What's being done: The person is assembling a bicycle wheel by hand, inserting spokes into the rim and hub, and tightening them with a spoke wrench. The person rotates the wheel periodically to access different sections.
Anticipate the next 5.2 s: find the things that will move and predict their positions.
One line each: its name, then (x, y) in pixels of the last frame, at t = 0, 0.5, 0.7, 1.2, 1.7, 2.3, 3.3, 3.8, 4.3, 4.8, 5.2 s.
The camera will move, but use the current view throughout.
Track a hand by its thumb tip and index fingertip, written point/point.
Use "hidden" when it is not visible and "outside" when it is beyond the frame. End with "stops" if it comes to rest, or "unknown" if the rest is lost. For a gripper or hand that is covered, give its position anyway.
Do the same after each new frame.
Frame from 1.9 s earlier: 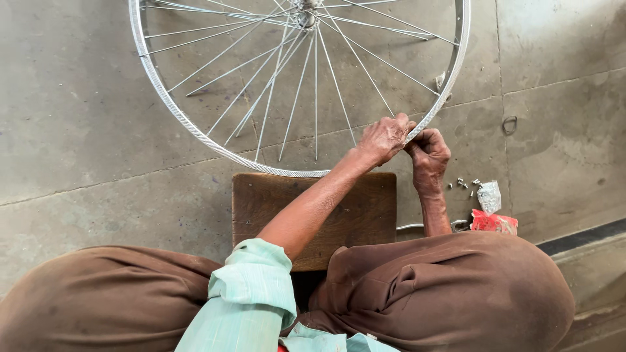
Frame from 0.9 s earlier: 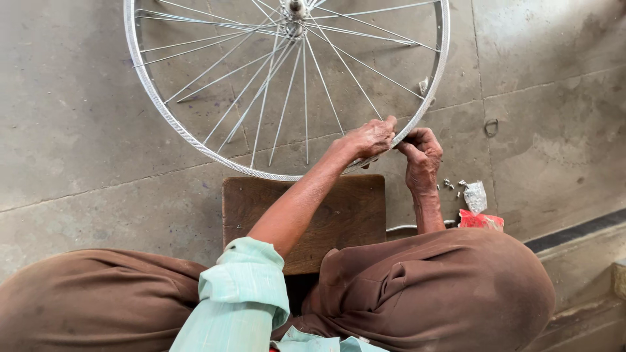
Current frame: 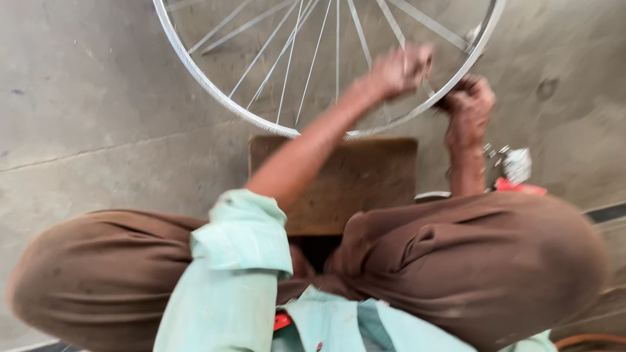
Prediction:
silver spoked bicycle wheel: (328, 20) (334, 74) (346, 51) outside outside (352, 34) outside outside outside outside outside
right hand: (454, 91)/(457, 78) (469, 67)/(473, 57) (386, 39)/(386, 28) outside (368, 53)/(357, 60) (368, 98)/(372, 101) (420, 93)/(419, 77) (406, 95)/(403, 92) (407, 116)/(402, 109) (483, 141)/(490, 131) (487, 141)/(492, 135)

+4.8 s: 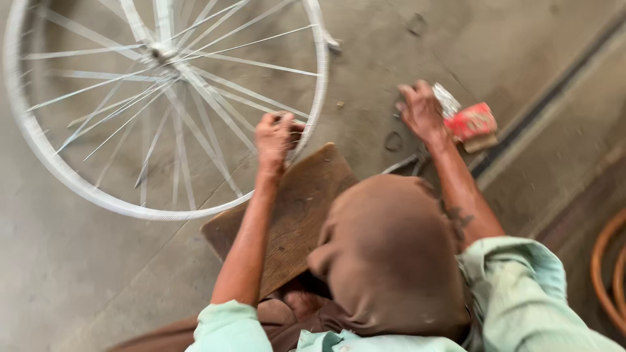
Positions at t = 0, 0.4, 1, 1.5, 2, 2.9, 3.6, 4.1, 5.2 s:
silver spoked bicycle wheel: (166, 65) (175, 75) (161, 58) (165, 76) (172, 84) (177, 92) (184, 100) (158, 60) (163, 63)
left hand: (289, 114)/(289, 116) (307, 111)/(295, 109) (306, 98)/(293, 92) (303, 97)/(293, 93) (303, 100)/(295, 96) (303, 101)/(298, 96) (303, 101)/(298, 98) (303, 100)/(292, 100) (311, 96)/(310, 103)
right hand: (405, 102)/(404, 90) (410, 99)/(410, 91) (341, 100)/(339, 92) (323, 109)/(324, 104) (322, 107)/(323, 103) (330, 109)/(328, 103) (321, 111)/(322, 108) (322, 103)/(320, 101) (323, 105)/(324, 102)

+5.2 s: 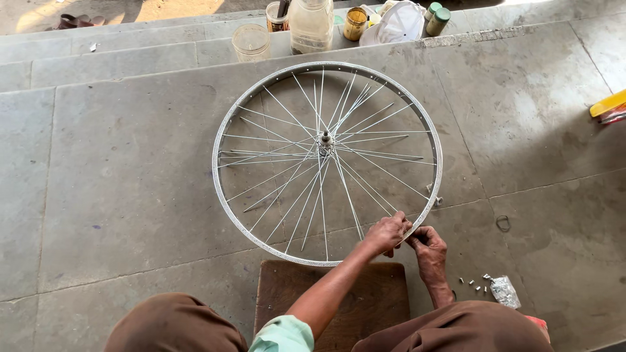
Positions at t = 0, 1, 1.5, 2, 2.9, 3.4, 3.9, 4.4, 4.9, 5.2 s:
silver spoked bicycle wheel: (326, 149) (329, 144) (319, 136) (333, 149) (326, 182) (315, 191) (309, 207) stops
left hand: (411, 222)/(403, 227) (410, 223)/(409, 224) (392, 216)/(392, 223) (399, 218)/(399, 222) (353, 215)/(350, 211) (380, 220)/(375, 217) (372, 222)/(366, 219) (375, 220)/(369, 214) stops
right hand: (409, 234)/(411, 233) (417, 234)/(419, 229) (458, 243)/(458, 240) (464, 280)/(471, 277) (413, 225)/(411, 225) (419, 200)/(418, 202) (417, 197)/(414, 199) (392, 234)/(391, 231) (385, 232)/(387, 229) (382, 230)/(385, 229)

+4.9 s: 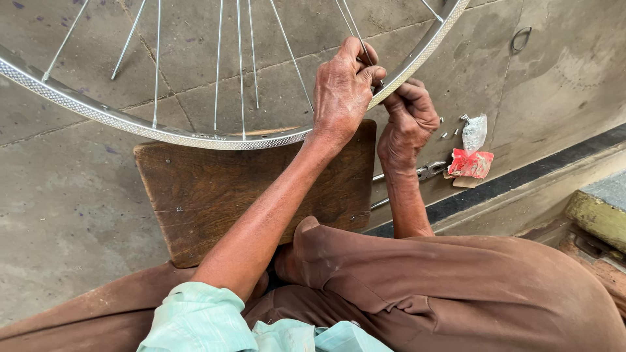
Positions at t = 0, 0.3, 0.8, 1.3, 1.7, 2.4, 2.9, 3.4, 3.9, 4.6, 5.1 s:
silver spoked bicycle wheel: (230, 20) (228, 16) (230, 11) outside outside outside outside outside outside outside outside
left hand: (378, 66)/(373, 60) (381, 64)/(372, 58) (386, 62)/(372, 53) (380, 79)/(379, 76) (388, 81)/(382, 78) (393, 81)/(388, 70) (391, 65)/(386, 58) (383, 58)/(376, 52) (390, 58)/(378, 56) (396, 58)/(377, 61) (396, 56)/(375, 64)
right hand: (388, 92)/(394, 87) (384, 88)/(391, 88) (389, 88)/(399, 83) (391, 96)/(401, 90) (389, 97)/(399, 93) (392, 91)/(399, 84) (394, 84)/(397, 77) (392, 77)/(398, 75) (390, 75)/(395, 74) (397, 77)/(411, 64) (421, 78)/(430, 59)

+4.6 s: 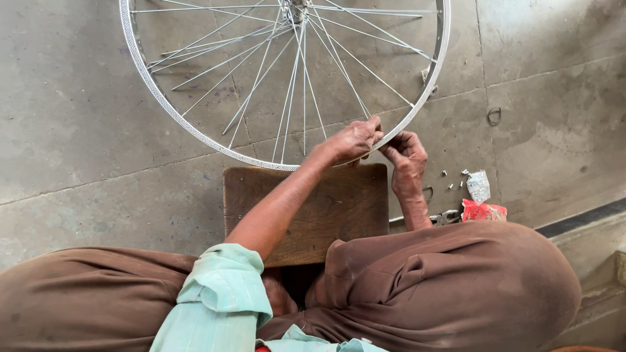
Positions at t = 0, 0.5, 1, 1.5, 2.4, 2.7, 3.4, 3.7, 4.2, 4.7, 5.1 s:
silver spoked bicycle wheel: (296, 10) (287, 15) (294, 9) (299, 4) (293, 2) (293, 12) outside outside outside outside outside
left hand: (381, 133)/(371, 138) (379, 131)/(369, 138) (369, 133)/(363, 139) (370, 135)/(363, 143) (390, 131)/(379, 130) (387, 137)/(387, 122) outside outside outside outside outside
right hand: (385, 145)/(392, 136) (401, 143)/(404, 131) (418, 146)/(420, 135) (429, 146)/(431, 135) (391, 133)/(389, 125) (329, 75)/(313, 41) outside outside outside outside outside

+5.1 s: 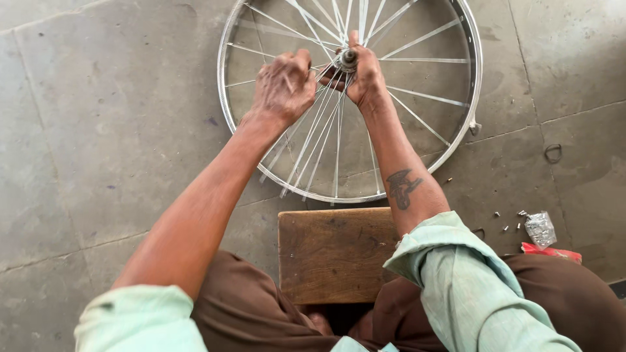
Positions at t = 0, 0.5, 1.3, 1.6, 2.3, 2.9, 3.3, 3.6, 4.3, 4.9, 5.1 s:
silver spoked bicycle wheel: (346, 61) (342, 51) (338, 57) (335, 73) (336, 71) (336, 70) (335, 64) (337, 65) stops
left hand: (307, 74)/(299, 73) (334, 65)/(324, 67) (323, 64)/(325, 68) unknown
right hand: (357, 39)/(339, 44) (360, 35)/(341, 51) (345, 68)/(339, 63) (345, 148)/(342, 143) (363, 62)/(352, 57) (379, 101)/(382, 104) (356, 84)/(353, 89) (349, 72)/(348, 76) (370, 69)/(364, 67) (348, 80)/(344, 74) (343, 76)/(345, 75)

